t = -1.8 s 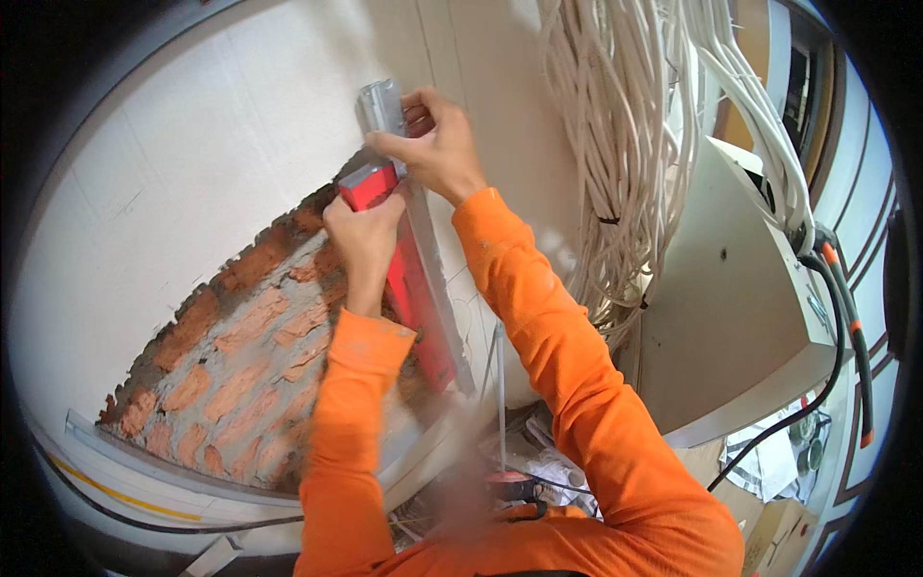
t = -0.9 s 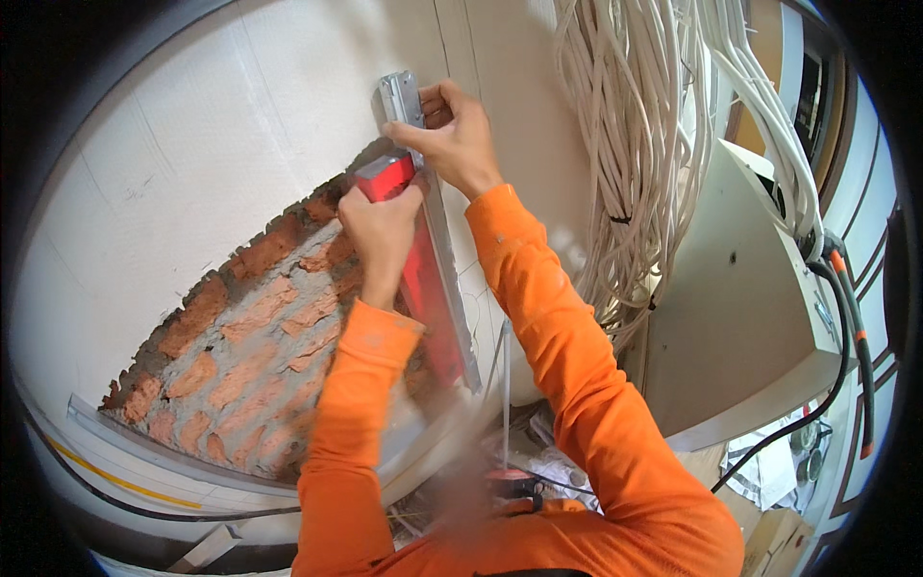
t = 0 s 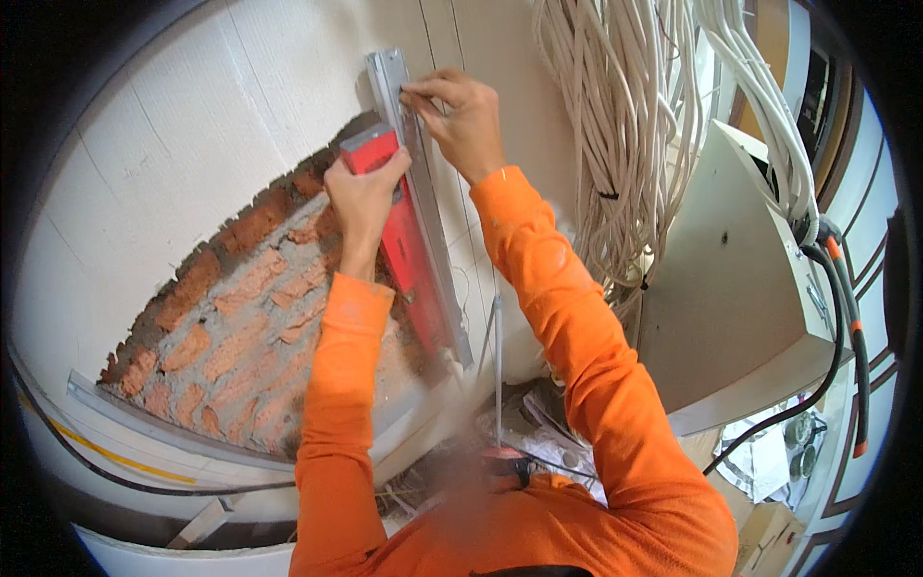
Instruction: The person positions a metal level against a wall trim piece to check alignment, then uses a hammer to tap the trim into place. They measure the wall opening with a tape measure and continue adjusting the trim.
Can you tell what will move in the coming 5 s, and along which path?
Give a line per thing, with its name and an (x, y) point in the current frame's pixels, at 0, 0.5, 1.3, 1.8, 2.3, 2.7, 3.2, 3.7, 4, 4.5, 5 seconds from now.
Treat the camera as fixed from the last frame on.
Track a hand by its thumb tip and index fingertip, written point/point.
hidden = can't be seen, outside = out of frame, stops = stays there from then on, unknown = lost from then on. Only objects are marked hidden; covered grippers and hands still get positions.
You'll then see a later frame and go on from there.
grey metal trim piece: (430, 219) (425, 218) (415, 220) (418, 233) stops
left hand: (402, 151)/(388, 144) (393, 150)/(384, 145) (383, 156)/(371, 146) (379, 161)/(359, 148) (371, 157)/(355, 147) (373, 152)/(357, 145) (377, 152)/(358, 141) (335, 136)/(351, 135) (367, 199)/(362, 186) (390, 189)/(371, 178) (389, 188)/(373, 179)
right hand: (411, 101)/(410, 86) (405, 91)/(410, 80) (393, 105)/(396, 95) (421, 172)/(419, 160) (399, 199)/(407, 176) stops

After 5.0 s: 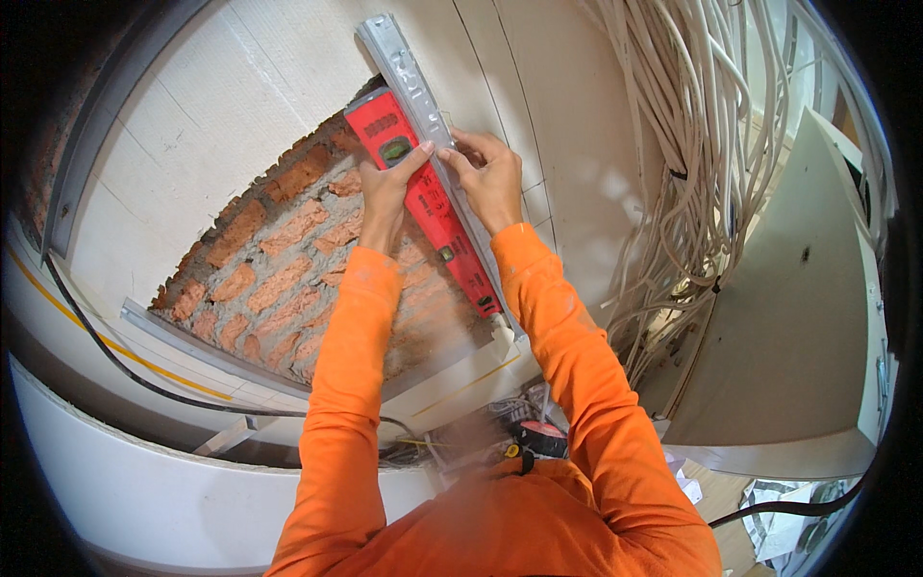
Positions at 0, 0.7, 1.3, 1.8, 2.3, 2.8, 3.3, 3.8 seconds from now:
red spirit level: (433, 211) (431, 212) (431, 213) (431, 212) (429, 214) (414, 209) (426, 213) (424, 211)
grey metal trim piece: (454, 190) (452, 192) (453, 192) (454, 192) (450, 189) (441, 177) (443, 186) (451, 184)
left hand: (426, 145)/(414, 135) (424, 146)/(410, 133) (425, 147)/(410, 137) (390, 124)/(392, 112) (365, 108)/(379, 99) (349, 120)/(359, 109) (358, 106)/(373, 104) (378, 100)/(394, 101)
right hand: (446, 152)/(455, 132) (444, 154)/(453, 136) (443, 154)/(450, 139) (443, 153)/(451, 141) (442, 154)/(446, 133) (434, 159)/(437, 141) (439, 157)/(442, 140) (444, 157)/(448, 135)

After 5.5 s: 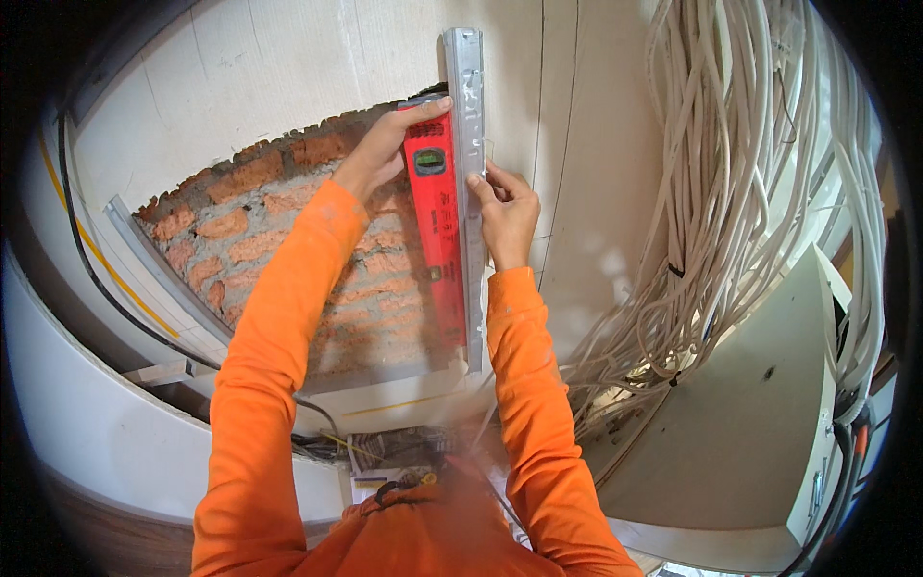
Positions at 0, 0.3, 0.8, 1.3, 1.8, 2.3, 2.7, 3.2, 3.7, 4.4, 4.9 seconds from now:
left hand: (442, 101)/(456, 112) (440, 103)/(453, 112) (440, 103)/(451, 113) (439, 103)/(453, 111) (439, 103)/(451, 113) (439, 102)/(452, 113) (408, 115)/(431, 117) (460, 309)/(457, 293) (472, 318)/(461, 302) (471, 320)/(459, 311) (460, 310)/(448, 288)

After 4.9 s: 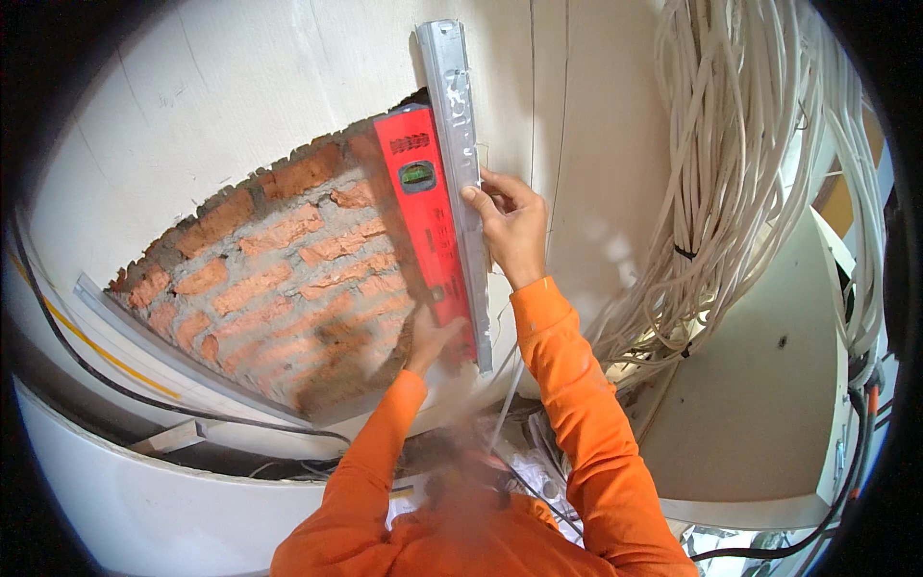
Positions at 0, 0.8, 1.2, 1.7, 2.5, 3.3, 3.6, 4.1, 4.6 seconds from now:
left hand: (465, 318)/(448, 296) (452, 160)/(437, 148) (453, 162)/(440, 149) (454, 243)/(438, 226) (362, 240)/(366, 220) (427, 217)/(379, 189) (448, 195)/(421, 173) (445, 191)/(436, 173) (444, 191)/(438, 167)

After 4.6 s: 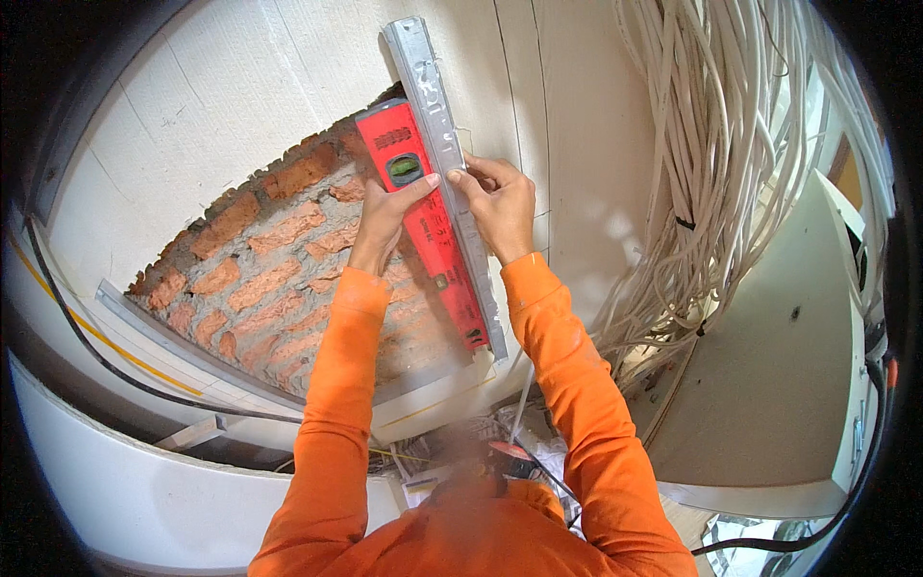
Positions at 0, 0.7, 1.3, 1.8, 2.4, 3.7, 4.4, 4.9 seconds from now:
left hand: (433, 178)/(427, 156) (429, 178)/(423, 157) (431, 177)/(422, 154) (405, 184)/(392, 157) (413, 183)/(400, 161) (432, 177)/(424, 157) (430, 180)/(420, 159) (418, 196)/(402, 174)

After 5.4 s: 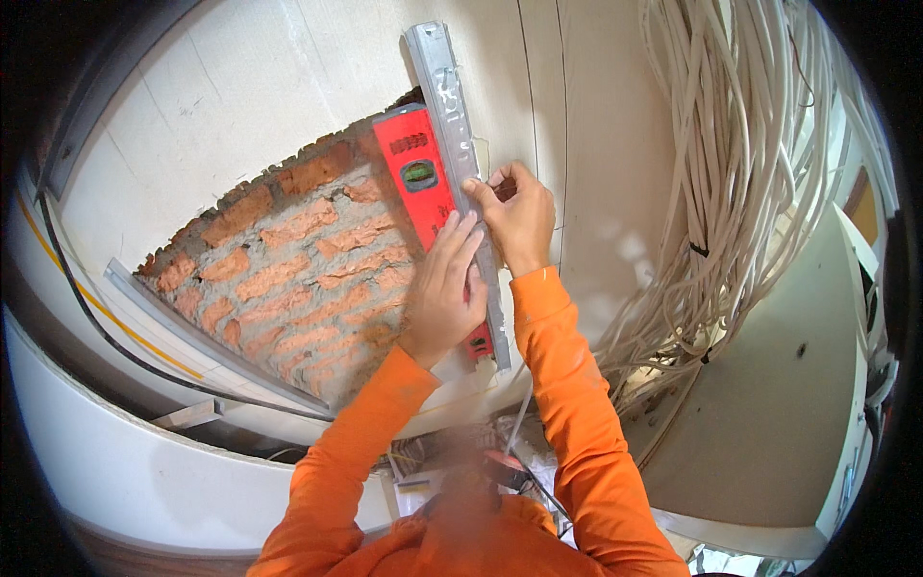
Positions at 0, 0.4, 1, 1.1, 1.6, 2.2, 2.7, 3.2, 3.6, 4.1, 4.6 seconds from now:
left hand: (470, 267)/(468, 225) (514, 269)/(491, 206) (484, 264)/(491, 217) (481, 261)/(485, 215) (478, 261)/(481, 217) (441, 179)/(431, 158) (437, 178)/(430, 153) stops
right hand: (470, 186)/(496, 190) (467, 185)/(491, 180) (466, 183)/(487, 177) (467, 182)/(488, 177) (464, 183)/(485, 176) (463, 184)/(483, 177) stops

